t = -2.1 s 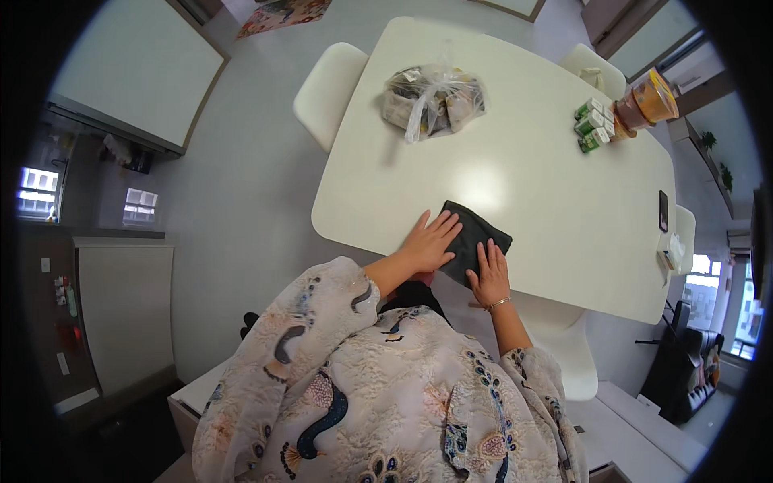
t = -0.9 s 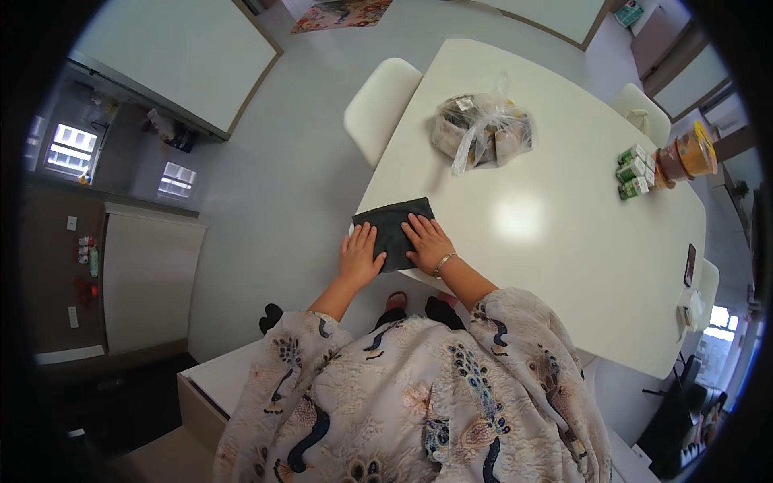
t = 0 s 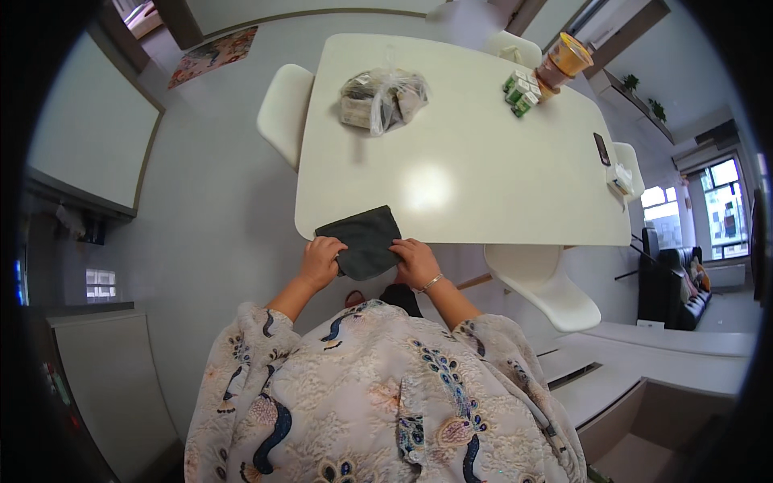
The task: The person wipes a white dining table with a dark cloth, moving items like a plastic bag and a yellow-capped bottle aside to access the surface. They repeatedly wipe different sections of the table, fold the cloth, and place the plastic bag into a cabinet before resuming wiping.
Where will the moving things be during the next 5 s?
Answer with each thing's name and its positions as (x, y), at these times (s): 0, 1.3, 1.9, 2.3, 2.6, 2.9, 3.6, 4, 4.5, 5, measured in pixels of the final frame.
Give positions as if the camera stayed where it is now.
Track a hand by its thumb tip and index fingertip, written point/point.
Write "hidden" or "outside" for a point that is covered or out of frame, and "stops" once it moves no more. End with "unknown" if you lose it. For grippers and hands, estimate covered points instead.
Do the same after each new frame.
dark gray cloth: (362, 240) (430, 155) (436, 154) (426, 189) (420, 212) (422, 205) (417, 225) (418, 215) (426, 178) (450, 228)
left hand: (334, 258)/(345, 247) (405, 154)/(408, 151) (409, 124)/(412, 122) (396, 204)/(398, 198) (390, 215)/(393, 211) (393, 205)/(393, 187) (385, 241)/(388, 236) (391, 221)/(393, 204) (401, 195)/(410, 180) (420, 237)/(432, 229)
right hand: (402, 262)/(392, 249) (462, 162)/(459, 164) (482, 151)/(479, 147) (465, 214)/(463, 207) (456, 229)/(454, 225) (456, 211)/(459, 204) (453, 245)/(452, 240) (446, 219)/(446, 209) (449, 199)/(445, 180) (472, 245)/(468, 235)

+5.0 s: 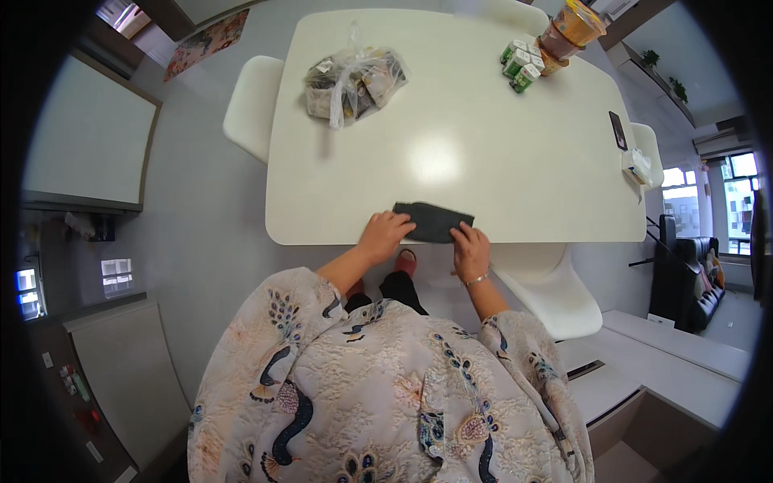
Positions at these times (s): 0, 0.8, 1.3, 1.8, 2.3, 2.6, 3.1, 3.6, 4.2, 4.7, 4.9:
dark gray cloth: (432, 223) (409, 218) (432, 220) (473, 203) (482, 208) (464, 175) (415, 213) (377, 164) (311, 167) (327, 188) (330, 170)
left hand: (399, 234)/(412, 225) (375, 229)/(377, 205) (399, 233)/(412, 211) (443, 215)/(455, 191) (448, 231)/(463, 206) (439, 204)/(447, 178) (389, 246)/(393, 218) (355, 197)/(357, 172) (306, 202)/(301, 175) (321, 223)/(317, 193) (323, 195)/(320, 175)
right hand: (459, 242)/(454, 230) (446, 230)/(448, 215) (449, 239)/(448, 219) (483, 221)/(484, 202) (488, 232)/(491, 211) (476, 200)/(477, 178) (434, 232)/(426, 212) (401, 185)/(392, 164) (340, 183)/(330, 162) (362, 208)/(349, 188) (363, 193)/(353, 172)

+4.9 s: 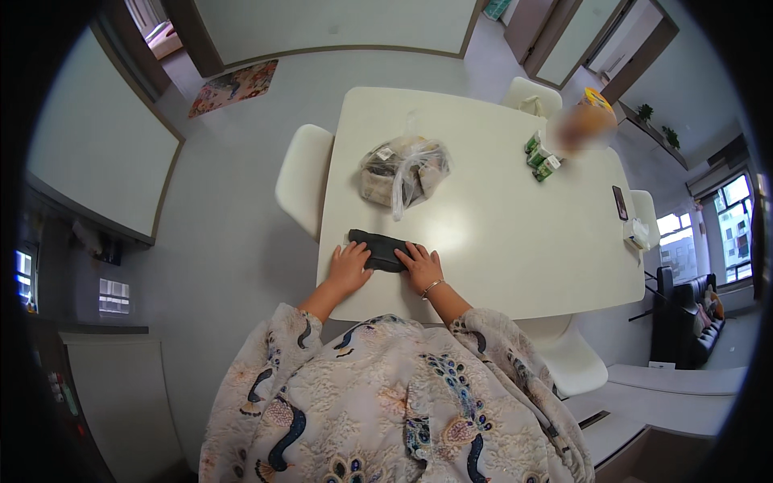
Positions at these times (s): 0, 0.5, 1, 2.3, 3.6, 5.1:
clear plastic bag of packets: (403, 171) (404, 174) (400, 182) (484, 401) outside outside
left hand: (370, 273)/(367, 253) (382, 211)/(362, 183) (392, 207)/(369, 181) (480, 369)/(484, 369) outside unknown
right hand: (406, 273)/(398, 253) (435, 188)/(440, 163) (425, 188)/(428, 165) (472, 422)/(511, 428) outside unknown

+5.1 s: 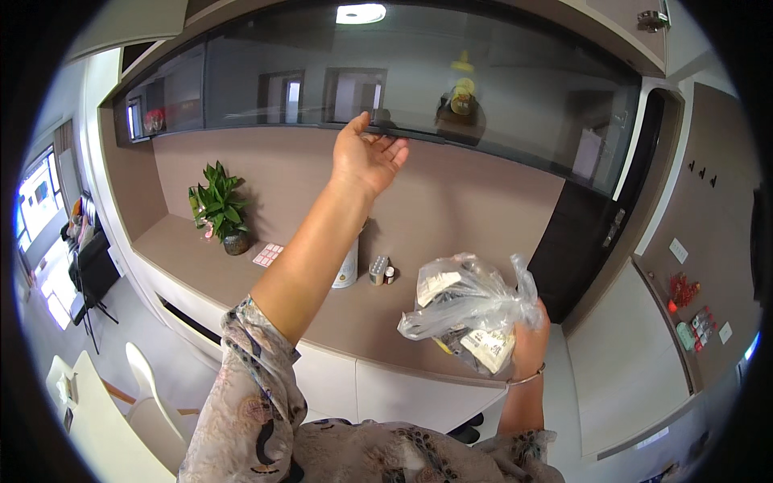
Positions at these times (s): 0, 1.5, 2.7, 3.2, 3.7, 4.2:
clear plastic bag of packets: (471, 314) (546, 112) (501, 124) hidden hidden hidden
dark glass lift-up cabinet door: (380, 72) (392, 28) (221, 111) stops
left hand: (365, 114)/(389, 127) (309, 16)/(339, 44) (365, 133)/(372, 153) (261, 407)/(268, 408) outside unknown
right hand: (513, 313)/(520, 295) (554, 117)/(567, 111) (445, 271)/(442, 257) (341, 352)/(330, 348) outside outside

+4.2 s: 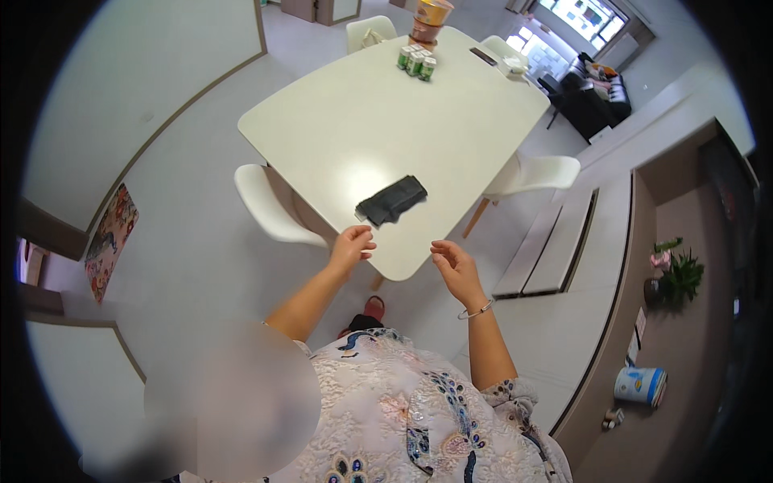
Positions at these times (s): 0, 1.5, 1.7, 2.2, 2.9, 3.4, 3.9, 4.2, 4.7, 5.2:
dark gray cloth: (391, 200) (367, 237) (371, 244) (363, 255) (325, 185) (328, 194) (297, 135) (331, 139) (391, 228) (349, 212)
left hand: (372, 233)/(373, 229) (343, 251)/(348, 237) (347, 246)/(355, 239) (339, 248)/(345, 247) (299, 181)/(308, 169) (298, 213)/(319, 198) (277, 163)/(286, 141) (311, 161)/(321, 144) (358, 246)/(382, 233) (317, 229)/(338, 217)
right hand: (437, 256)/(435, 245) (364, 271)/(375, 245) (380, 280)/(384, 254) (382, 276)/(382, 261) (347, 206)/(354, 194) (321, 226)/(333, 205) (293, 154)/(302, 140) (328, 159)/(338, 145) (378, 261)/(396, 245) (333, 245)/(352, 227)

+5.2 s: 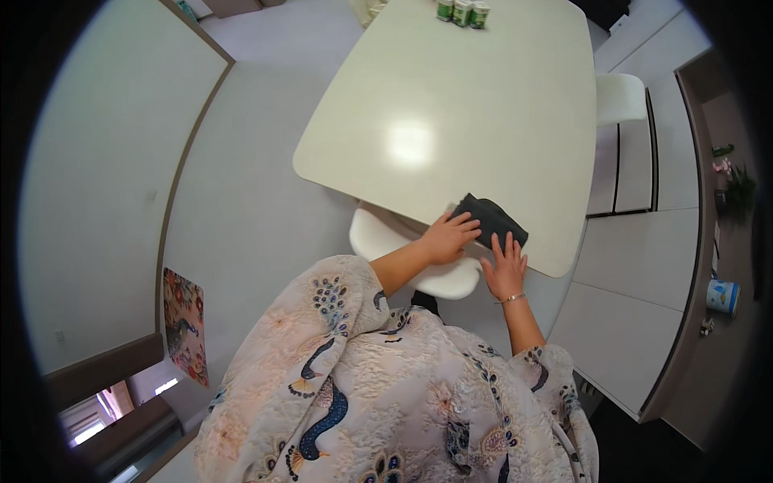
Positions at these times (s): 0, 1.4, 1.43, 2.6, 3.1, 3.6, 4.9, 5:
dark gray cloth: (490, 223) (349, 121) (351, 117) (343, 166) (346, 138) (373, 85) (388, 130) (369, 139)
left hand: (460, 253)/(478, 231) (329, 149)/(339, 131) (330, 146)/(340, 128) (306, 182)/(325, 168) (316, 150)/(331, 136) (348, 96)/(360, 83) (354, 135)/(375, 126) (335, 143)/(356, 135)
right hand: (483, 262)/(495, 235) (347, 148)/(356, 126) (348, 145)/(357, 124) (321, 194)/(345, 177) (322, 163)/(348, 144) (349, 104)/(367, 87) (359, 150)/(386, 136) unknown

